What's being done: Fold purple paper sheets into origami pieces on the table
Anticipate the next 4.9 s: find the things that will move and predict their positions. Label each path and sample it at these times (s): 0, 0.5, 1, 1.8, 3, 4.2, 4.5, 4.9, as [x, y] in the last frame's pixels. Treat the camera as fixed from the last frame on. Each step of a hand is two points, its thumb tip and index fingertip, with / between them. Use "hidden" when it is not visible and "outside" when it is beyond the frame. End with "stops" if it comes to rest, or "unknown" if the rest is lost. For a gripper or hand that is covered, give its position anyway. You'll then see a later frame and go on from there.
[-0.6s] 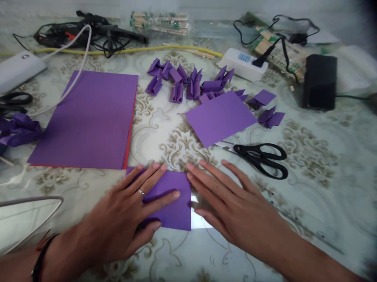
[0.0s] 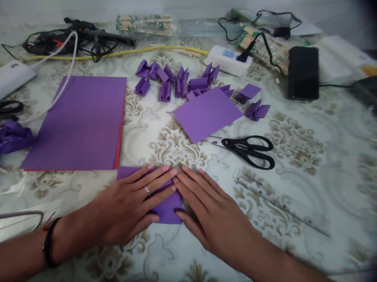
folded purple paper sheet: [151, 194] [151, 195] [150, 196] [130, 221] [131, 221] [144, 215] stops
left hand: [159, 213]/[177, 187] [158, 213]/[183, 193] [158, 215]/[180, 194] [137, 233]/[150, 208] [135, 254]/[152, 217] [129, 239]/[144, 223] [136, 243]/[148, 216] [132, 243]/[149, 219]
right hand: [177, 208]/[171, 181] [189, 233]/[177, 212] [201, 248]/[182, 234] [164, 235]/[148, 222] [149, 205]/[136, 191] [166, 240]/[155, 221] [165, 219]/[151, 208] [169, 218]/[152, 207]

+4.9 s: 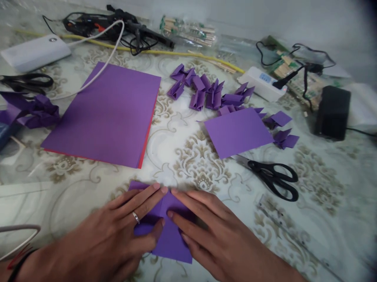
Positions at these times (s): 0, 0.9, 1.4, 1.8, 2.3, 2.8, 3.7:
folded purple paper sheet: [161, 222] [161, 221] [162, 220] [160, 218] [156, 225] outside [171, 210]
left hand: [143, 249]/[166, 227] [147, 244]/[159, 224] [147, 243]/[159, 225] [143, 239]/[157, 229] [150, 214]/[179, 188] [159, 251]/outside [154, 238]/[161, 245]
right hand: [189, 230]/[170, 214] [182, 231]/[163, 210] [213, 236]/[189, 218] outside/[167, 256] [188, 242]/[188, 240] unknown

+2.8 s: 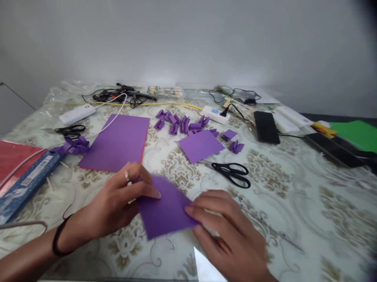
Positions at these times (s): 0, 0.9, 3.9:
folded purple paper sheet: [164, 207] [158, 192] [159, 218]
left hand: [146, 189]/[157, 197] [148, 206]/[152, 212] unknown
right hand: [196, 213]/[185, 217] [176, 204]/[172, 206] [177, 224]/[174, 220]

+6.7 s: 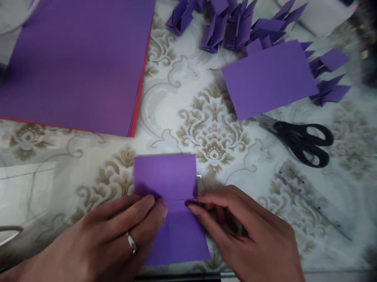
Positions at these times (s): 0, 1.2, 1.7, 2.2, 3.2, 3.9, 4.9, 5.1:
left hand: [141, 241]/[161, 230] [122, 244]/[144, 227] [122, 243]/[144, 227] [130, 244]/[144, 237] [123, 256]/[168, 230] [109, 258]/[168, 229] [101, 250]/[149, 231] [101, 251]/[146, 232]

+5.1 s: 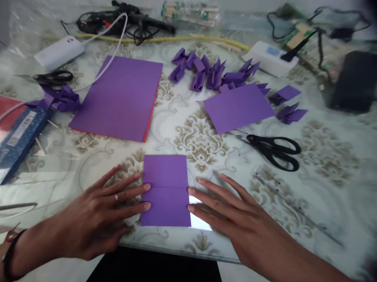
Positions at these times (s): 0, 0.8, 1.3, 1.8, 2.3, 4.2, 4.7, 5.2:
folded purple paper sheet: [166, 190] outside [175, 204] [181, 191] [177, 189] [171, 155] [170, 172] [170, 174]
left hand: [119, 218]/[151, 205] [143, 275]/[150, 271] [188, 173]/[183, 173] [177, 159]/[183, 174] [180, 169]/[182, 176] [135, 140]/[134, 166] [150, 197]/[175, 190] [151, 153]/[152, 130]
right hand: [229, 218]/[189, 210] [218, 264]/outside [181, 177]/[183, 170] [188, 162]/[184, 161] [181, 163]/[180, 166] [237, 150]/[217, 164] [281, 189]/[274, 183] [197, 177]/[192, 160]

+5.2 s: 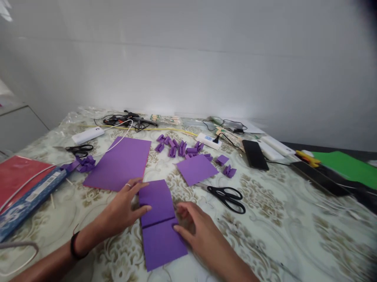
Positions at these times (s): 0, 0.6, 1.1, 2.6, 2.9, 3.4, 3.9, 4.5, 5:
left hand: [146, 202]/[147, 184] [149, 199]/[158, 198] [159, 220]/[160, 216] [141, 236]/[155, 234] [145, 236]/[153, 234] [150, 235]/[163, 231] [150, 236]/[164, 228] [151, 242]/[166, 234] [154, 240]/[164, 233]
right hand: [180, 224]/[176, 208] [178, 205]/[171, 196] [173, 211]/[168, 211] [185, 233]/[169, 225] [184, 241]/[169, 228] [184, 239]/[171, 226] [187, 232]/[178, 227] [180, 224]/[161, 210] [197, 219]/[175, 208]

